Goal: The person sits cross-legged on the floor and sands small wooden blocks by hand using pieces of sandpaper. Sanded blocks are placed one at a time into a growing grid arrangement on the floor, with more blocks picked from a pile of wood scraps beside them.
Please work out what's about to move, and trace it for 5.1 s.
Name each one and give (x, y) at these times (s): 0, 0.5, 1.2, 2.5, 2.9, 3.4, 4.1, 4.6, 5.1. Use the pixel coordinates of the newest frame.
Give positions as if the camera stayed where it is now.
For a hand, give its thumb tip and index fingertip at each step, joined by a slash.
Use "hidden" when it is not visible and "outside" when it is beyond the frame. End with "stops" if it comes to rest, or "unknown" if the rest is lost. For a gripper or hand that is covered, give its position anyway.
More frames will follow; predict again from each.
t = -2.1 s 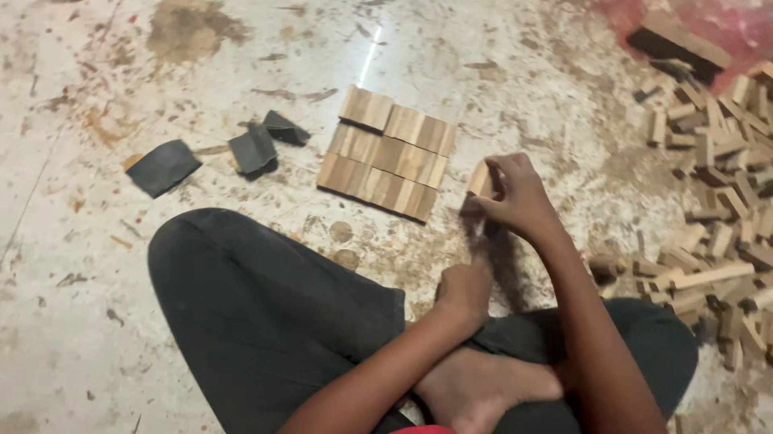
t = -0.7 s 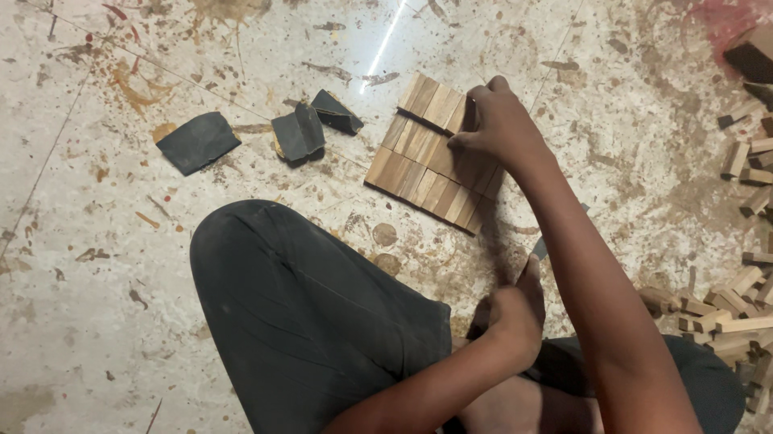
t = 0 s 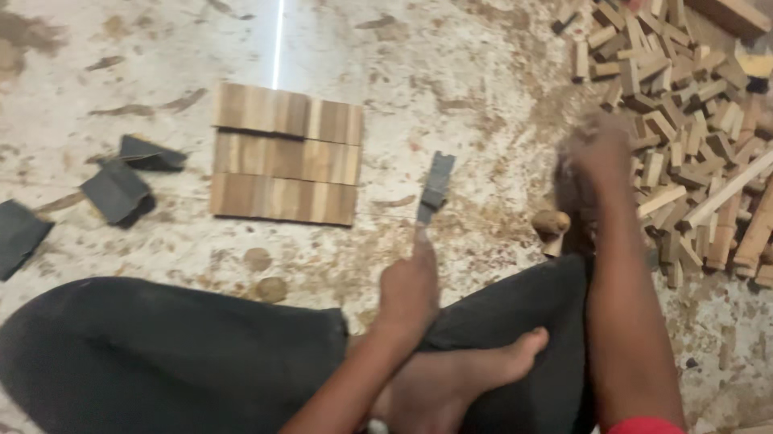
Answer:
pair of small wooden blocks: hidden hidden hidden (578, 173) (568, 173) (555, 176) (471, 188) (442, 221) (433, 231)
narrow gray sandpaper strip: (436, 184) (435, 185) (428, 186) (436, 187) (435, 190) (438, 210) (439, 195) stops
left hand: (426, 268)/(416, 231) (415, 279)/(406, 245) (412, 275)/(403, 252) (436, 259)/(424, 242) (432, 251)/(424, 243) (430, 259)/(424, 246) (444, 212)/(435, 192) (437, 196)/(446, 198) (425, 212)/(441, 207)
right hand: (570, 132)/(585, 114) (674, 64)/(708, 55) (637, 126)/(657, 128) (572, 178)/(585, 167) (561, 189)/(577, 170) (544, 177)/(549, 172) (479, 193)/(493, 171) (444, 248)/(442, 213) (453, 241)/(446, 222)

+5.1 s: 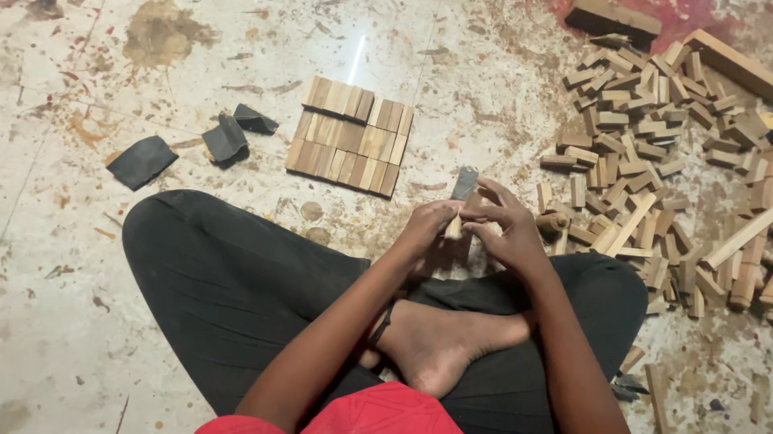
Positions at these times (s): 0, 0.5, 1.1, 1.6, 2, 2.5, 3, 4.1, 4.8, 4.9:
pair of small wooden blocks: (457, 222) (450, 228) (452, 225) (458, 208) (451, 198) (451, 195) (467, 165) (475, 190) (450, 200) (451, 198)
narrow gray sandpaper strip: (464, 186) (464, 186) (464, 186) (460, 180) (460, 175) (451, 212) (454, 196) (455, 193) (458, 171) (458, 171)
left hand: (453, 208)/(467, 208) (445, 219)/(461, 210) (442, 222)/(457, 214) (438, 263)/(441, 238) (437, 264)/(441, 240) (441, 270)/(443, 249) (443, 277)/(444, 269) (447, 269)/(443, 270) (442, 276)/(442, 264) (442, 277)/(442, 266)
right hand: (473, 228)/(468, 209) (454, 244)/(462, 200) (448, 239)/(461, 204) (453, 227)/(468, 195) (450, 217)/(459, 183) (447, 208)/(460, 175) (461, 182)/(479, 156) (473, 207)/(488, 178) (450, 216)/(444, 185) (452, 213)/(443, 190)

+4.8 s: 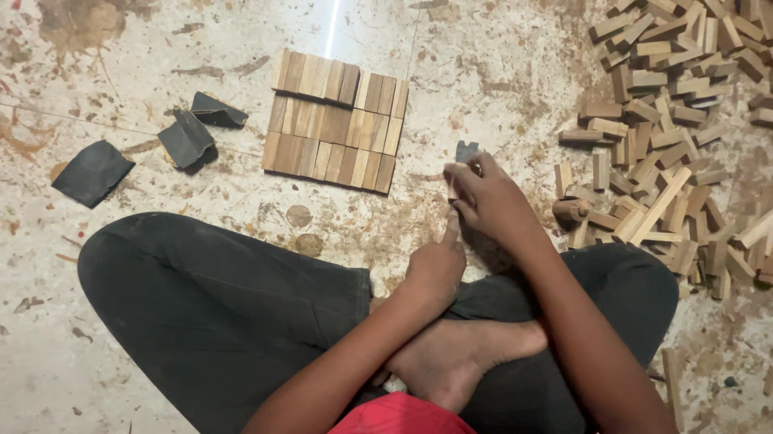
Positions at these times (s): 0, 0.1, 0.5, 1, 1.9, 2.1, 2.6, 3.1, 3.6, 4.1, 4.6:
pair of small wooden blocks: (457, 186) (457, 183) (462, 157) (488, 127) (371, 84) (368, 83) (375, 84) (371, 85) (362, 82) (369, 85) (377, 87)
narrow gray sandpaper strip: (465, 154) (465, 154) (460, 191) (468, 178) (472, 200) (475, 196) (474, 181) (473, 187) (470, 197) (483, 160) (464, 183)
left hand: (449, 263)/(448, 249) (449, 265)/(448, 252) (457, 252)/(451, 226) (450, 263)/(449, 256) (473, 267)/(472, 255) (476, 272)/(478, 250) (476, 266)/(473, 234) (473, 278)/(476, 260) (481, 275)/(483, 259) (480, 287)/(480, 286) (450, 261)/(450, 255)
right hand: (457, 203)/(449, 168) (459, 200)/(448, 175) (469, 171)/(463, 145) (482, 145)/(492, 102) (378, 109)/(386, 60) (378, 111)/(383, 62) (393, 95)/(390, 62) (380, 117)/(382, 62) (350, 120)/(374, 50) (327, 109)/(354, 57) (620, 147)/(628, 123)

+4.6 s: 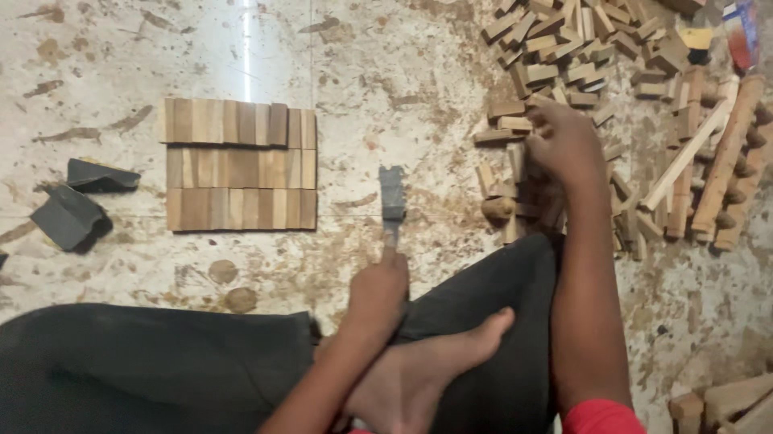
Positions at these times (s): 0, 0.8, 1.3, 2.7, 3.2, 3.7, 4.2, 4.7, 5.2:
pair of small wooden blocks: hidden hidden (550, 109) (407, 214) (411, 225) (398, 239) (443, 176) (398, 197) (403, 200)
single small wooden block: hidden hidden hidden (395, 207) (385, 201) (454, 31) (466, 0) outside outside
left hand: (397, 275)/(396, 269) (398, 249)/(396, 245) (401, 247)/(399, 238) (400, 222)/(404, 227) (390, 218)/(394, 219) (476, 106)/(451, 79) (448, 145)/(430, 145) (396, 208)/(382, 198) (397, 215)/(392, 208)
right hand: (529, 137)/(532, 114) (537, 118)/(545, 105) (538, 118)/(561, 104) (414, 248)/(406, 202) (415, 250)/(411, 205) (401, 272)/(399, 244) (434, 204)/(457, 158) (409, 233)/(407, 185) (407, 224)/(411, 180)

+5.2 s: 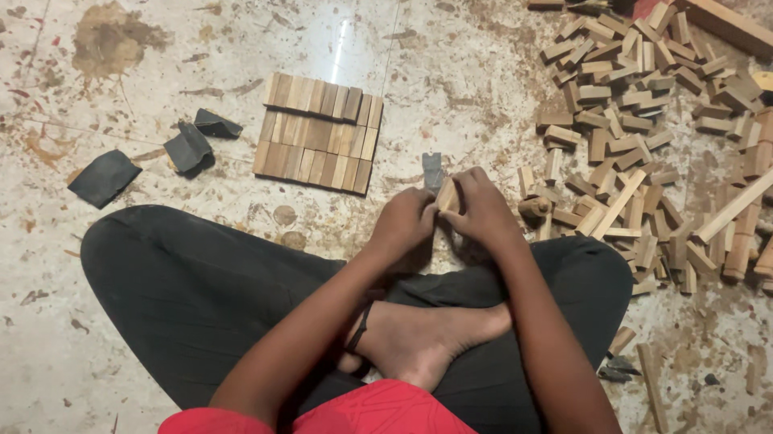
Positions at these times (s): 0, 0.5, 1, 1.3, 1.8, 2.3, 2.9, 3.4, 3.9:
pair of small wooden blocks: (446, 197) (436, 189) (429, 188) (429, 167) (449, 135) (374, 109) stops
narrow gray sandpaper strip: (432, 172) (434, 170) (428, 161) (425, 198) (431, 184) (428, 193) (435, 186) (434, 202) (435, 188)
left hand: (437, 207)/(433, 202) (417, 251)/(422, 221) (421, 251)/(421, 228) (426, 256)/(427, 243) (428, 265)/(431, 257) (436, 272)/(439, 252) (444, 265)/(443, 245) (441, 268)/(443, 258) (427, 266)/(430, 253)
right hand: (444, 216)/(454, 177) (438, 209)/(445, 174) (430, 209)/(439, 171) (428, 184)/(437, 147) (443, 158)/(460, 127) (378, 133)/(390, 94) (374, 134)/(380, 89) (369, 135)/(376, 94) (568, 180)/(590, 175)

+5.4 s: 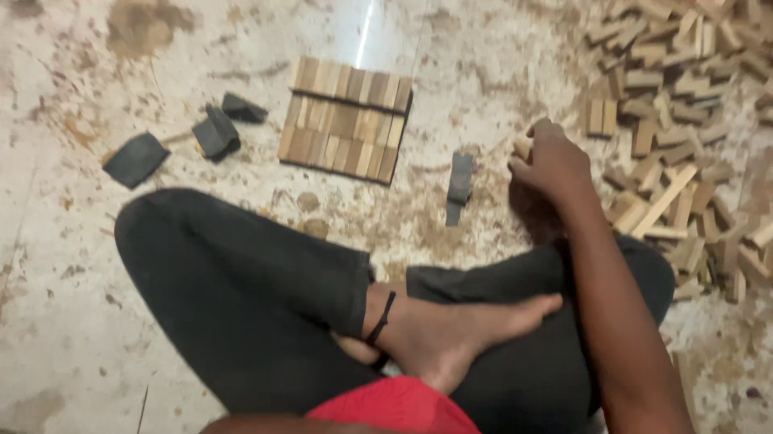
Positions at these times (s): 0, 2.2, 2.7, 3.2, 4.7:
pair of small wooden blocks: (524, 147) (487, 199) (485, 204) (483, 196) (450, 151)
narrow gray sandpaper strip: (459, 186) (459, 186) (459, 186) (459, 186) (462, 205)
right hand: (516, 162)/(538, 135) (490, 228)/(505, 189) (488, 233)/(503, 190) (478, 221)/(501, 198) (444, 170)/(460, 135)

